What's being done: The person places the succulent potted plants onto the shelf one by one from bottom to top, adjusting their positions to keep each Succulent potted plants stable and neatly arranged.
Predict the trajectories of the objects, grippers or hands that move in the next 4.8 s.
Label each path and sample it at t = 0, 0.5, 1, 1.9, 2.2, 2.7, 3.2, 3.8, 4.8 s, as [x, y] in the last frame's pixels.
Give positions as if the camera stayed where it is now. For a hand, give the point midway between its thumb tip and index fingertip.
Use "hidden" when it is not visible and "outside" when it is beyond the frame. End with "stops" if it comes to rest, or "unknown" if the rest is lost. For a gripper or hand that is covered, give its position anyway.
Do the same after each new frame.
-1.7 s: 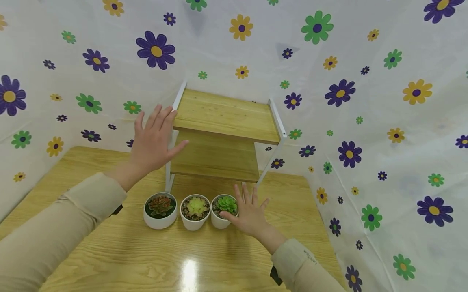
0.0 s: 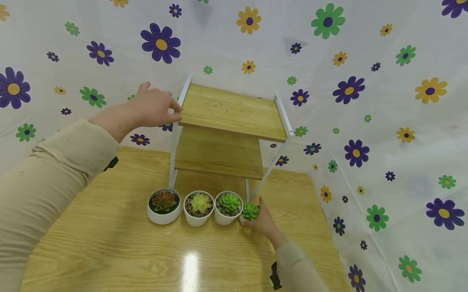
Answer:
small round white pot with green succulent: [249, 214] [249, 215] [250, 214] [257, 205] [252, 199] [234, 182] [218, 169] [209, 160] [199, 151]
right hand: [244, 205] [243, 206] [243, 207] [251, 197] [246, 191] [231, 177] [216, 165] [209, 156] [199, 149]

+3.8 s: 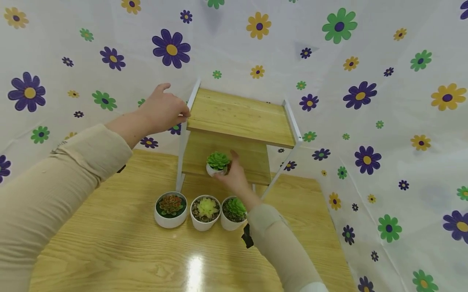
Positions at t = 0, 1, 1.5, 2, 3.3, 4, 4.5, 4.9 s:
small round white pot with green succulent: [217, 164] [207, 155] stops
tall white pot with green succulent: [234, 213] [234, 213] [234, 213] [234, 213] [235, 213] [247, 206] [252, 192] [257, 176]
right hand: [216, 160] [206, 152] [230, 166] [246, 196] [232, 207] [242, 202] [246, 188] [251, 173]

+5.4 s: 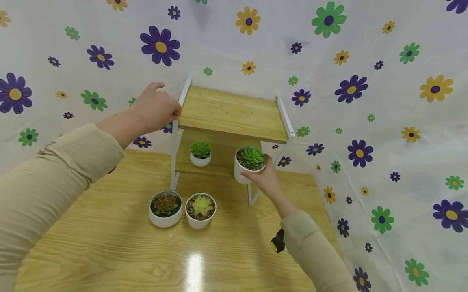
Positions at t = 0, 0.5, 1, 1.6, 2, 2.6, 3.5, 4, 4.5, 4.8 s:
tall white pot with green succulent: [249, 164] [247, 160] [245, 156] stops
tall white pot with yellow-green succulent: [200, 210] [200, 210] [200, 210] [200, 210] [200, 210] [200, 210] [199, 210] [203, 211] [211, 206] [215, 202]
right hand: [244, 161] [242, 156] [241, 152] [244, 156] [233, 188] [213, 205] [199, 203] [201, 204] [210, 199] [212, 196]

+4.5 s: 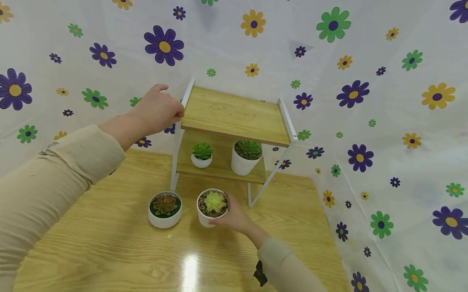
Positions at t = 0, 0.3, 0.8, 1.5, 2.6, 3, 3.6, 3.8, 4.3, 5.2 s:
tall white pot with yellow-green succulent: [212, 208] [216, 204] [221, 194] [237, 157] [230, 114] [228, 113] [223, 108] [222, 105] [221, 103] [219, 101]
right hand: [210, 200] [213, 197] [219, 187] [234, 153] [229, 109] [225, 106] [223, 102] [221, 101] [220, 98] [219, 96]

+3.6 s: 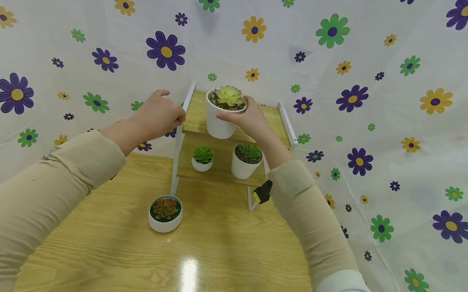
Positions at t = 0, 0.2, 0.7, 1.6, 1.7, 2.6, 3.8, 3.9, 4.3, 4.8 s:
right hand: [224, 106] [222, 105] [221, 102] [220, 100] [221, 102] [215, 168] [173, 207] [171, 206] [170, 206] [167, 207]

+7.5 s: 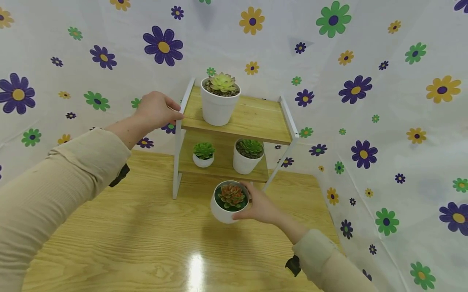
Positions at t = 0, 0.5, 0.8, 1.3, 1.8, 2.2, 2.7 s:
wide white bowl pot with reddish succulent: [230, 201] [243, 193] [258, 175] [281, 137] [284, 124] [281, 121] [278, 120]
right hand: [228, 195] [240, 187] [254, 171] [277, 135] [281, 122] [279, 118] [275, 117]

